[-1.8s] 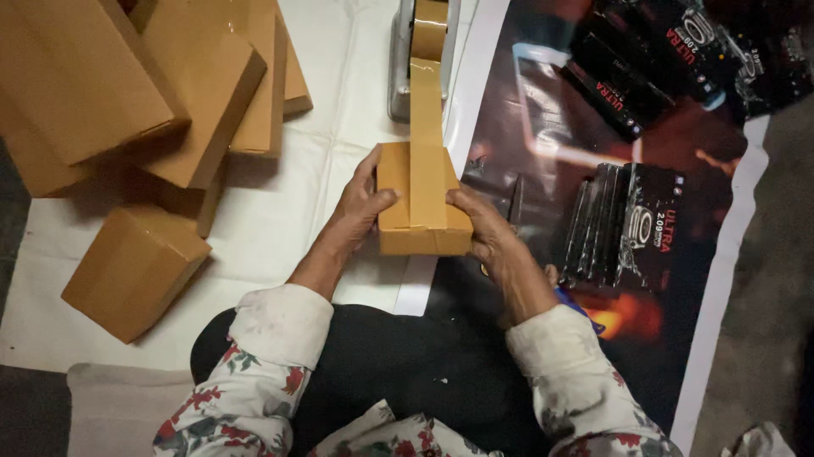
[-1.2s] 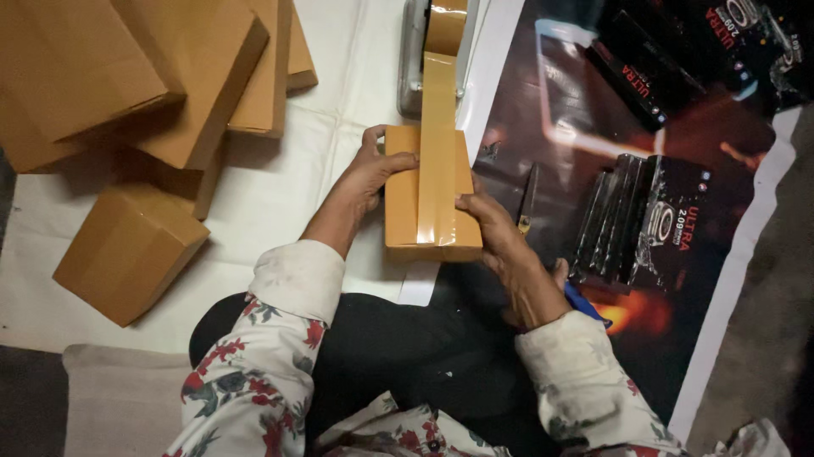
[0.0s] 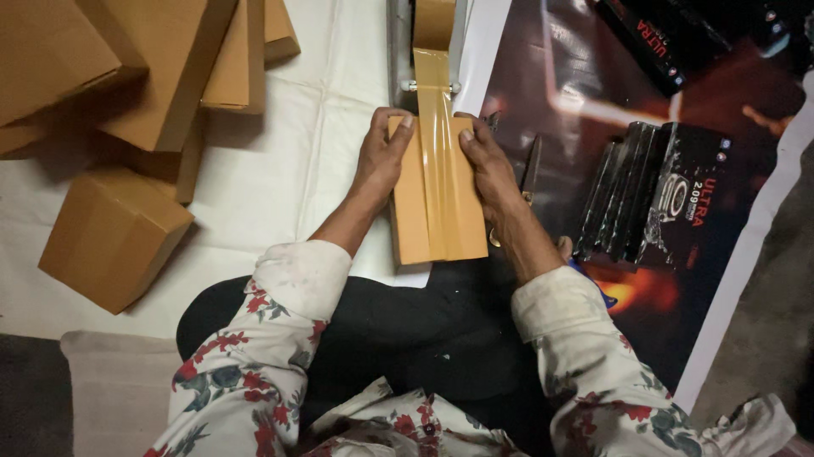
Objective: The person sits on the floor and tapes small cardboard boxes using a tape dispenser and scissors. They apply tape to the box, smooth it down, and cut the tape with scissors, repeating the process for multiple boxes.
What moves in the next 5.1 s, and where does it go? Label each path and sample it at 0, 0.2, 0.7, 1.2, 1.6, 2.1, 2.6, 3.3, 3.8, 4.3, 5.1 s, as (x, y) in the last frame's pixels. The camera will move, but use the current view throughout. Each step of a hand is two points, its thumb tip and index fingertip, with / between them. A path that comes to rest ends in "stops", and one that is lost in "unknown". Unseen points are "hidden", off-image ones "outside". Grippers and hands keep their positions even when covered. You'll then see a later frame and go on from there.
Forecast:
small brown cardboard box: (438, 189) (439, 190) (441, 194) (437, 193) (437, 195) (437, 194) (435, 195) (435, 200) stops
left hand: (410, 119)/(410, 117) (410, 120)/(410, 122) (395, 119)/(408, 127) (393, 118)/(407, 125) (392, 119)/(408, 126) (391, 119)/(409, 127) (426, 125)/(411, 129) (446, 148)/(411, 131) (441, 148)/(409, 135) (428, 135)/(412, 140) (431, 134)/(411, 144)
right hand: (462, 131)/(452, 115) (468, 129)/(461, 119) (473, 126)/(455, 120) (475, 130)/(457, 121) (475, 129)/(455, 124) (475, 128)/(458, 118) (472, 126)/(458, 125) (443, 212)/(473, 124) (427, 283)/(489, 173) (422, 175)/(501, 114) (445, 216)/(460, 205)

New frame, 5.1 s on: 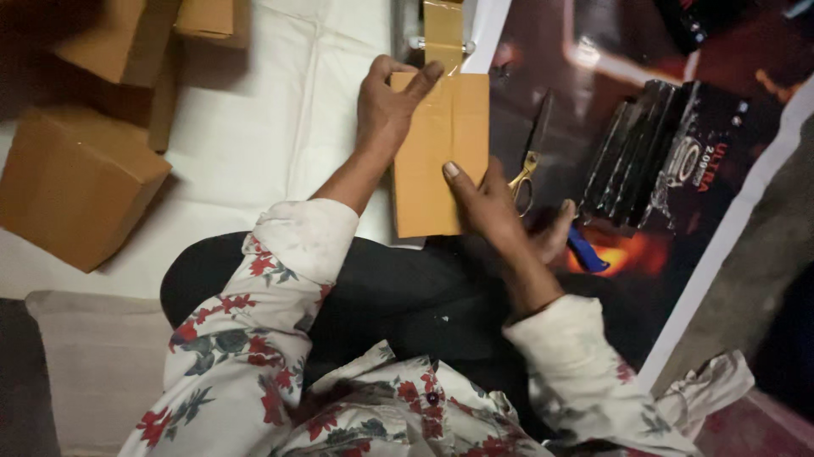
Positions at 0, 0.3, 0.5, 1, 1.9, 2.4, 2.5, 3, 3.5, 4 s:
left hand: (440, 69)/(413, 81) (448, 76)/(415, 81) (445, 75)/(413, 80) (434, 65)/(410, 79) (423, 51)/(410, 82) (423, 46)/(407, 76) (426, 47)/(411, 77) (428, 45)/(410, 78) (428, 45)/(406, 72) (430, 51)/(404, 69)
right hand: (448, 165)/(462, 154) (452, 130)/(461, 134) (455, 93)/(462, 109) (480, 72)/(450, 89) (431, 89)/(487, 59) (462, 214)/(484, 165) (466, 225)/(476, 195) (437, 238)/(496, 125) (452, 133)/(468, 109) (443, 67)/(441, 71)

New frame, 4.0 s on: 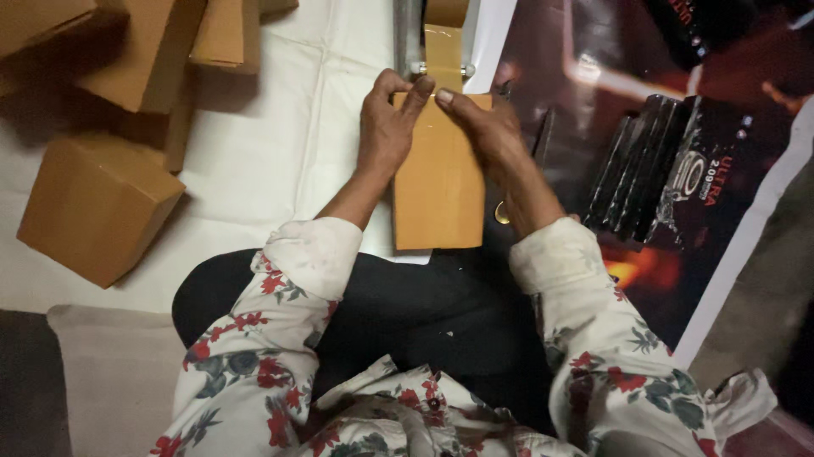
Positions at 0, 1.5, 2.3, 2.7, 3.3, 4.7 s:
small brown cardboard box: (440, 170) (422, 155) (420, 154) (430, 148) (433, 130) (442, 148)
left hand: (432, 82)/(409, 98) (433, 146)/(400, 101) (433, 139)/(407, 99) (438, 137)/(411, 96) outside/(440, 33) (400, 100)/(420, 113)
right hand: (445, 97)/(443, 99) (457, 110)/(454, 83) (460, 43)/(440, 83) (439, 172)/(449, 113) (443, 160)/(453, 91) (478, 105)/(458, 114)

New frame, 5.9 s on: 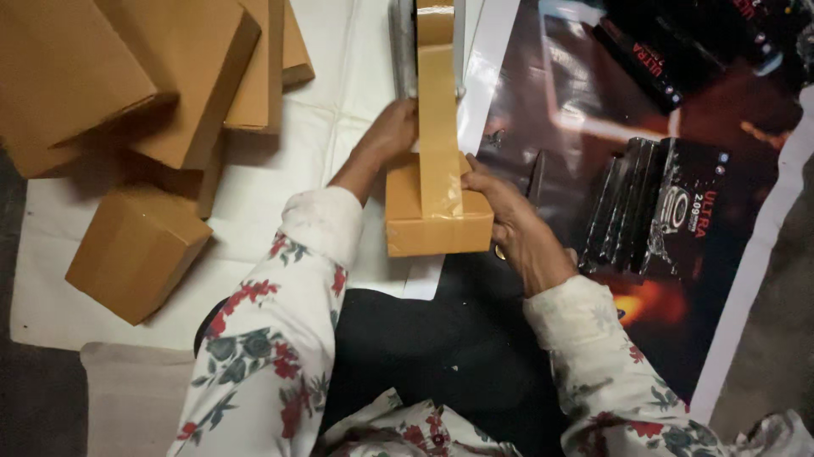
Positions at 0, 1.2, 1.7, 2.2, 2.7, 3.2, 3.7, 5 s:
small brown cardboard box: (439, 206) (434, 185) (435, 180) stops
left hand: (432, 113)/(432, 114) (414, 204)/(397, 167) (407, 136)/(419, 141) (403, 138)/(408, 140) (392, 139)/(401, 140) (392, 141)/(403, 141) (392, 140)/(403, 139) (410, 142)/(395, 127)
right hand: (462, 183)/(459, 157) (460, 176)/(470, 136) (460, 180)/(474, 133) (473, 161)/(475, 128) (480, 158)/(477, 127) (479, 162)/(479, 127) (480, 159)/(481, 126) (430, 215)/(496, 122)

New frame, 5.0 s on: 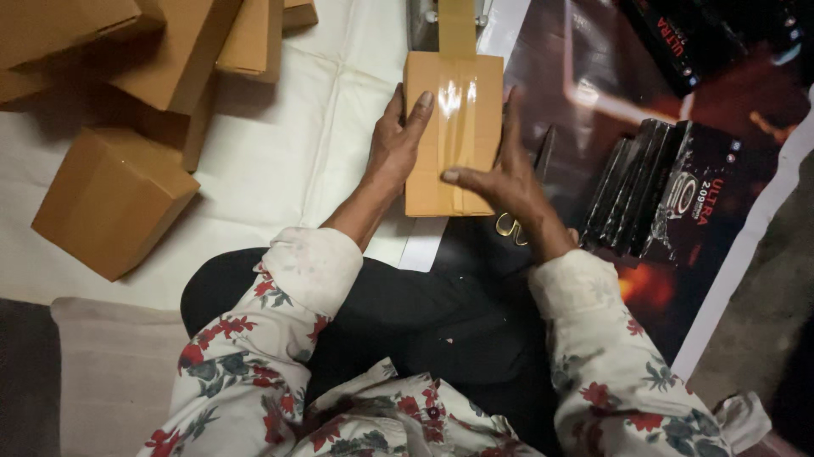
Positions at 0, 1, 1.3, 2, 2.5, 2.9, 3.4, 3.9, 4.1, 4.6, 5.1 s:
left hand: (430, 95)/(411, 79) (432, 98)/(409, 86) (431, 98)/(404, 85) (433, 99)/(411, 77) (431, 101)/(405, 75) (434, 103)/(405, 76) (423, 101)/(406, 81) (424, 102)/(413, 82) (425, 93)/(405, 74) (422, 93)/(407, 77) (451, 124)/(437, 96)
right hand: (445, 177)/(524, 83) (448, 211)/(521, 78) (438, 202)/(523, 86) (447, 59)/(467, 67) (458, 37)/(455, 50) (450, 54)/(452, 61) (463, 33)/(459, 69) (470, 47)/(479, 53) (456, 183)/(487, 117) (449, 209)/(488, 120) (443, 189)/(487, 119)

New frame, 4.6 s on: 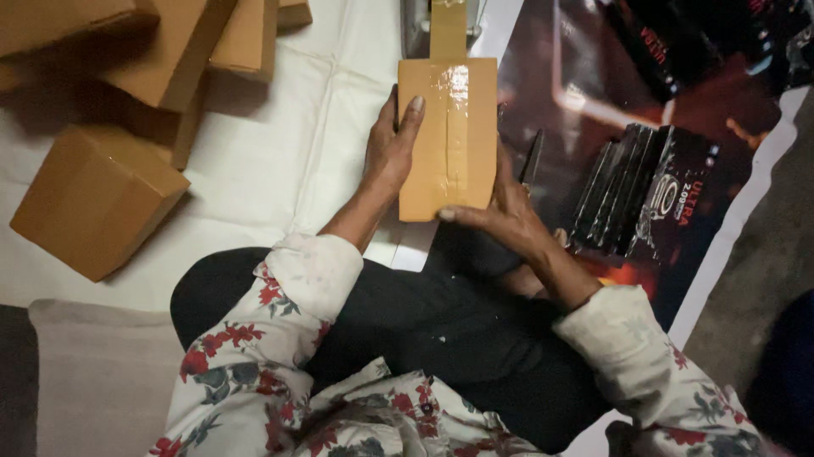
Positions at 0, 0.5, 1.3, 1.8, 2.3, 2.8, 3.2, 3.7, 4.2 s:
small brown cardboard box: (448, 140) (449, 143) (452, 130) (471, 124) (469, 136) (455, 160) (452, 161) (450, 165) (453, 168)
left hand: (419, 103)/(403, 87) (447, 134)/(434, 106) (426, 110)/(416, 105) (414, 58)/(422, 68) outside/(468, 37) (462, 104)/(443, 78) (455, 107)/(441, 77) (456, 106)/(441, 88) (458, 103)/(436, 93)
right hand: (445, 218)/(484, 131) (439, 198)/(483, 129) (452, 174)/(476, 134) (476, 75)/(461, 82) (481, 88)/(471, 95) (466, 133)/(476, 98) (466, 160)/(452, 138) (458, 154)/(451, 133) (403, 187)/(492, 102)

